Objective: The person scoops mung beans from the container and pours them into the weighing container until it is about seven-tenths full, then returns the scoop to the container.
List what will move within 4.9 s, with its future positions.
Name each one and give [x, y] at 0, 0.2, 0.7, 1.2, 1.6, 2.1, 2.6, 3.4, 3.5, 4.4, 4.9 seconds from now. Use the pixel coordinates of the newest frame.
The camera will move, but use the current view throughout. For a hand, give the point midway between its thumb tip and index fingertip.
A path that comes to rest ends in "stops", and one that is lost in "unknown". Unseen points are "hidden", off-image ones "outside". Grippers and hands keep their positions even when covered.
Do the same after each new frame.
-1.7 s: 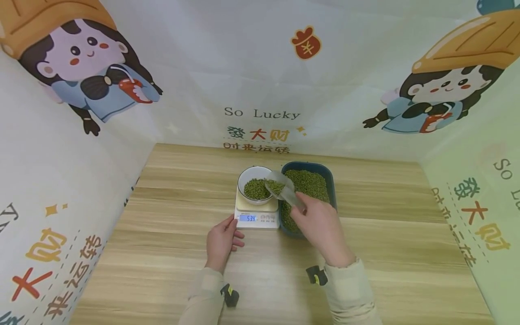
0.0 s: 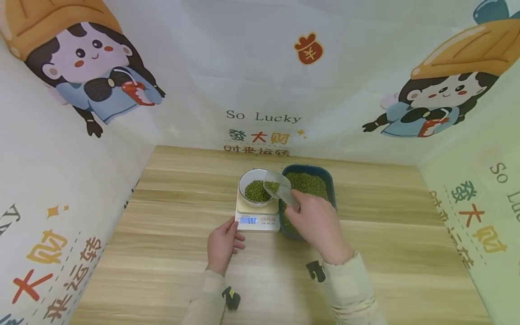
clear plastic scoop: [281, 189] [280, 188] [285, 189] [292, 188] [292, 188] [333, 212] [333, 223] [306, 205] [306, 204] [302, 198] [303, 194]
right hand: [284, 196] [283, 195] [288, 195] [293, 195] [294, 195] [332, 202] [333, 208] [308, 210] [305, 208] stops

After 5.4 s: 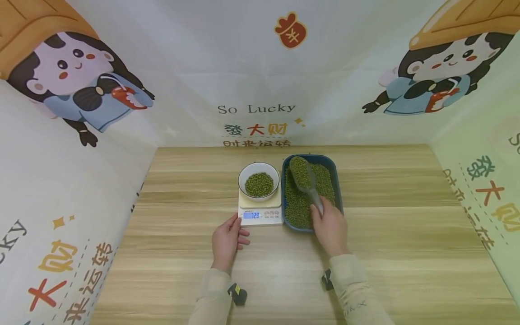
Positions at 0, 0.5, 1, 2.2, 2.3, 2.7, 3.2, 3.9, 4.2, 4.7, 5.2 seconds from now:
clear plastic scoop: [306, 180] [309, 176] [319, 175] [279, 175] [278, 176] [273, 181] [271, 185] [272, 188] [276, 188] stops
right hand: [306, 198] [309, 198] [315, 195] [288, 192] [288, 192] [282, 192] stops

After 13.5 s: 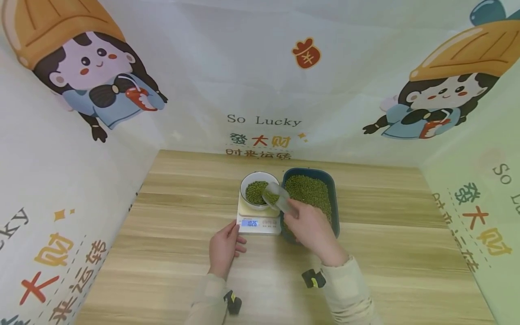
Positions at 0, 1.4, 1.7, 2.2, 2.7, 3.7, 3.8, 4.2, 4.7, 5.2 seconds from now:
clear plastic scoop: [279, 198] [278, 196] [277, 196] [279, 193] [323, 212] [317, 202] [317, 201] [306, 193] stops
right hand: [279, 202] [280, 202] [279, 203] [289, 202] [324, 202] [320, 207] [319, 206] [306, 204] stops

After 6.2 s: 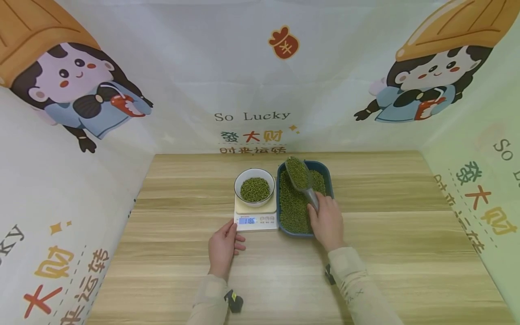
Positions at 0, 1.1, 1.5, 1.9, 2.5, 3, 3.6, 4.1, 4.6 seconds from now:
clear plastic scoop: [301, 179] [300, 185] [297, 186] [302, 187] [301, 189] [304, 177] [299, 176] [283, 184] [274, 189]
right hand: [302, 196] [301, 200] [296, 206] [300, 207] [302, 206] [302, 196] [302, 193] [292, 197] [283, 201]

